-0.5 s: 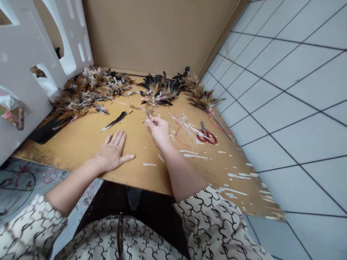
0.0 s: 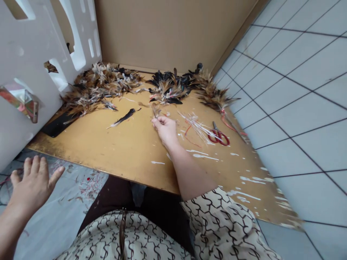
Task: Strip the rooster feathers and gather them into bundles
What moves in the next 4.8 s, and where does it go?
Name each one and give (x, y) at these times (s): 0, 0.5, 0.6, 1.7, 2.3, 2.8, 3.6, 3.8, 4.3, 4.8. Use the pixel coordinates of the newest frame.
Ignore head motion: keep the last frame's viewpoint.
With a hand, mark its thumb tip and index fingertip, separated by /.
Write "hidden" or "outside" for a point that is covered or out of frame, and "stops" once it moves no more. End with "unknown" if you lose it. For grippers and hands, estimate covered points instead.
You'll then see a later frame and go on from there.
small bundle of brown feathers: (156, 112) (157, 112) (156, 113) (151, 114) (149, 114) (149, 116) (147, 109) (147, 109) (146, 110) (143, 108)
left hand: (64, 169)/(43, 146) (160, 153)/(154, 133) (156, 148)/(149, 130) (49, 166)/(49, 168) (124, 142)/(119, 126) (142, 145)/(136, 127) (52, 152)/(50, 163) (85, 130)/(84, 132) (149, 112)/(143, 113) (148, 113)/(142, 117)
right hand: (152, 119)/(154, 124) (153, 119)/(155, 125) (153, 120)/(155, 126) (148, 123)/(152, 129) (148, 124)/(151, 129) (147, 125)/(150, 130) (143, 115)/(145, 120) (144, 116)/(146, 121) (144, 117)/(147, 122) (141, 119)/(142, 123)

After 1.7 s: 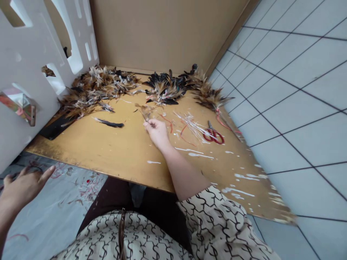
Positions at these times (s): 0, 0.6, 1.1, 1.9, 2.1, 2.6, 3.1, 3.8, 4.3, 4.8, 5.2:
small bundle of brown feathers: (146, 115) (144, 114) (144, 117) (142, 110) (143, 110) (142, 111) (139, 109) (132, 110) (135, 112) stops
left hand: (47, 168)/(47, 171) (121, 143)/(115, 128) (138, 145)/(132, 128) (49, 154)/(48, 166) (81, 132)/(81, 134) (143, 113)/(139, 114) (142, 114)/(137, 118) (139, 112)/(134, 116) (139, 114)/(133, 116) (139, 114)/(134, 116) (113, 106)/(114, 105)
right hand: (143, 124)/(147, 129) (143, 124)/(146, 130) (142, 125)/(145, 131) (139, 116)/(141, 121) (140, 117)/(142, 122) (140, 118)/(142, 123) (137, 120)/(137, 124) (134, 119)/(133, 121) (134, 121)/(133, 123) (134, 121)/(137, 125) (134, 119)/(140, 125)

